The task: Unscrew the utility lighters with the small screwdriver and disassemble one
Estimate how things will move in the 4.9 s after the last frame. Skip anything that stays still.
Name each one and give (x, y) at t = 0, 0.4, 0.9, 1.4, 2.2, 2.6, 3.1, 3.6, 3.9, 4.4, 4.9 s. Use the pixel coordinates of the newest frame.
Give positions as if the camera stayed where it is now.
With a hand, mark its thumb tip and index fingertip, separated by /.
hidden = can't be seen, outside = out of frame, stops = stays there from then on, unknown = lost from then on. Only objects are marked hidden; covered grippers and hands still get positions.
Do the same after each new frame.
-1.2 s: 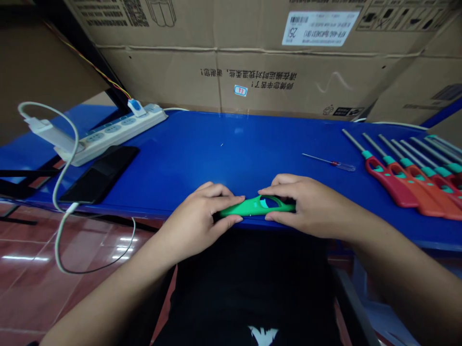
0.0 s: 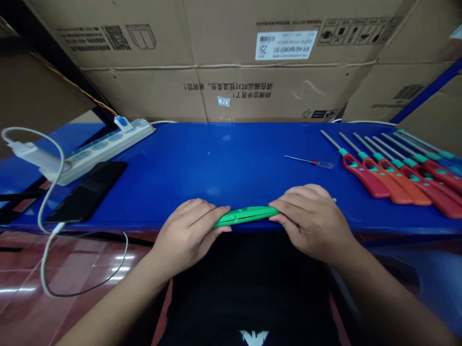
green utility lighter: (249, 216) (248, 213) (247, 207) (244, 196) (244, 192) (244, 194) (245, 194) (245, 196) (243, 203) (245, 204) (246, 206)
green lighter casing half: (247, 211) (246, 210) (245, 203) (243, 192) (243, 188) (244, 190) (244, 191) (244, 193) (241, 199) (243, 201) (243, 205)
left hand: (226, 228)/(230, 207) (228, 222)/(235, 207) (233, 217)/(240, 201) (234, 200)/(238, 191) (233, 195)/(234, 189) (233, 196)/(235, 190) (233, 197)/(235, 191) (237, 207)/(239, 190) (243, 209)/(244, 196) (247, 214)/(245, 198) (243, 216)/(243, 203)
right hand: (276, 213)/(271, 208) (262, 215)/(256, 205) (261, 211)/(256, 203) (262, 193)/(252, 192) (262, 189)/(250, 191) (260, 196)/(250, 191) (257, 201)/(253, 196) (257, 201)/(252, 195) (256, 208)/(251, 205) (258, 206)/(253, 207) (261, 210)/(258, 209)

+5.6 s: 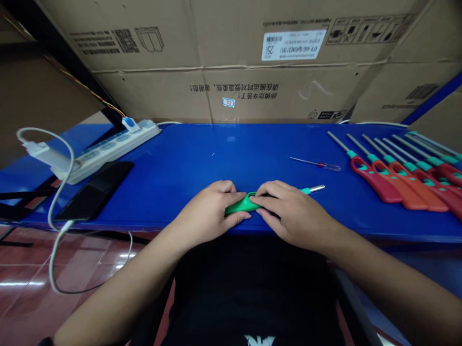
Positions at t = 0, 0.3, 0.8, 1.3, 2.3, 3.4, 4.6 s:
green utility lighter: (248, 204) (251, 205) (251, 204) (257, 203) (252, 200) (247, 204) (248, 211)
green lighter casing half: (246, 202) (249, 202) (254, 184) (267, 172) (256, 184) (245, 201) (246, 208)
left hand: (251, 217)/(251, 198) (249, 215)/(251, 197) (247, 214)/(247, 171) (249, 211)/(258, 203) (234, 206)/(239, 202) (241, 215)/(244, 193) (242, 228)/(246, 203)
right hand: (262, 210)/(250, 205) (266, 209)/(259, 206) (277, 184)/(271, 181) (285, 178)/(282, 176) (274, 191)/(268, 189) (261, 209)/(256, 206) (259, 216)/(253, 204)

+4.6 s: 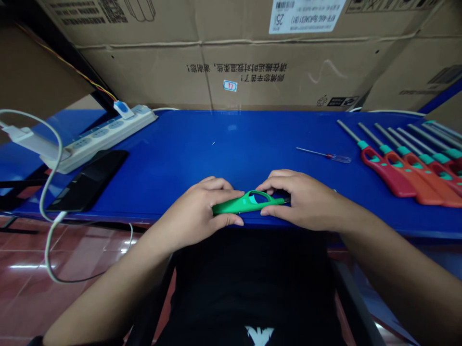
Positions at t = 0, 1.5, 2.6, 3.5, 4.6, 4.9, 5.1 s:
green utility lighter: (250, 204) (252, 190) (258, 186) (252, 194) (234, 200) (232, 201) (230, 200)
green lighter casing half: (248, 201) (251, 187) (258, 184) (251, 192) (237, 189) (232, 197) (231, 196)
left hand: (244, 221)/(248, 196) (251, 196)/(247, 176) (249, 188)/(242, 189) (248, 204)/(256, 182) (223, 210)/(228, 165) (215, 211)/(226, 165) (216, 209)/(230, 171)
right hand: (262, 210)/(255, 197) (264, 182)/(260, 183) (265, 189)/(261, 176) (268, 199)/(263, 192) (243, 198)/(234, 186) (240, 205)/(227, 191) (239, 206)/(225, 192)

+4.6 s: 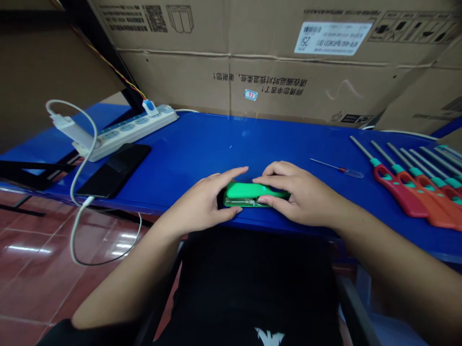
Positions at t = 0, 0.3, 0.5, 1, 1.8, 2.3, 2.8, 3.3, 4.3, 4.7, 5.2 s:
green utility lighter: (251, 202) (249, 202) (247, 202) (255, 201) (262, 201) (264, 202) (259, 202) (261, 201) (266, 203) (269, 201) (272, 196)
green lighter casing half: (255, 191) (249, 198) (247, 198) (254, 198) (260, 199) (262, 199) (258, 199) (260, 199) (266, 200) (269, 199) (272, 194)
left hand: (238, 210)/(247, 169) (231, 211)/(246, 168) (232, 209)/(250, 174) (243, 209)/(249, 196) (253, 207)/(258, 197) (259, 202)/(266, 191) (263, 205)/(260, 205) (260, 208)/(261, 190) (260, 204)/(259, 199) (262, 204)/(263, 195) (263, 199)/(264, 190)
right hand: (261, 201)/(251, 189) (257, 207)/(244, 193) (255, 207)/(241, 193) (265, 207)/(256, 187) (285, 207)/(290, 211) (283, 212)/(290, 213) unknown

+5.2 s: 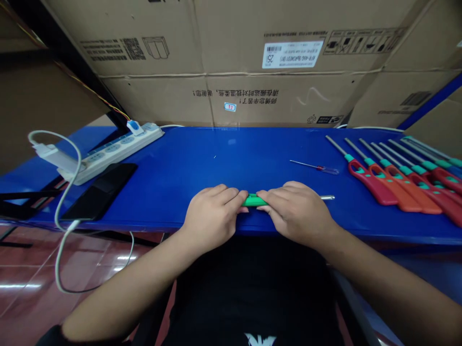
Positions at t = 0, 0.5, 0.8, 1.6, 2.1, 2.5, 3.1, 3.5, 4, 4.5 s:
green utility lighter: (253, 201) (255, 202) (256, 201) (265, 201) (264, 205) (263, 204) (266, 206) (269, 213) (256, 204) (254, 200)
green lighter casing half: (253, 199) (254, 199) (256, 198) (264, 198) (264, 203) (263, 203) (266, 204) (269, 211) (251, 204) (249, 199)
left hand: (244, 205)/(246, 196) (245, 209)/(245, 197) (253, 206)/(241, 203) (250, 205)/(258, 193) (264, 212)/(261, 203) (263, 207)/(258, 205) (262, 209)/(260, 205) (268, 219)/(269, 204) (238, 218)/(239, 203) (235, 207)/(220, 210)
right hand: (264, 205)/(257, 197) (267, 203)/(264, 199) (263, 204)/(260, 199) (280, 205)/(273, 198) (275, 211)/(269, 204) (268, 208)/(263, 204) (275, 207)/(279, 213) (277, 218)/(271, 215) (279, 213)/(272, 201) (271, 208)/(263, 187)

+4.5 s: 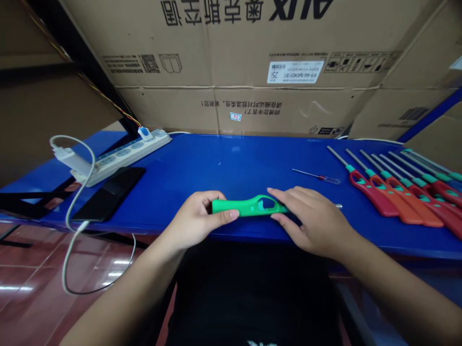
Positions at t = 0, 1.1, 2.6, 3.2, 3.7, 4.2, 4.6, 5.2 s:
green utility lighter: (258, 207) (254, 209) (266, 143) (265, 162) (249, 193) (245, 214) (233, 212) (231, 208)
left hand: (241, 214)/(225, 216) (248, 224)/(245, 209) (266, 168)/(272, 166) (270, 173)/(265, 173) (256, 205)/(245, 204) (241, 210)/(247, 208) (236, 205)/(242, 209) (234, 202)/(241, 206)
right hand: (275, 216)/(268, 194) (265, 213)/(256, 205) (266, 153)/(259, 160) (264, 161)/(265, 178) (263, 187)/(282, 196) (243, 212)/(265, 220) (236, 190)/(247, 198) (225, 165)/(223, 166)

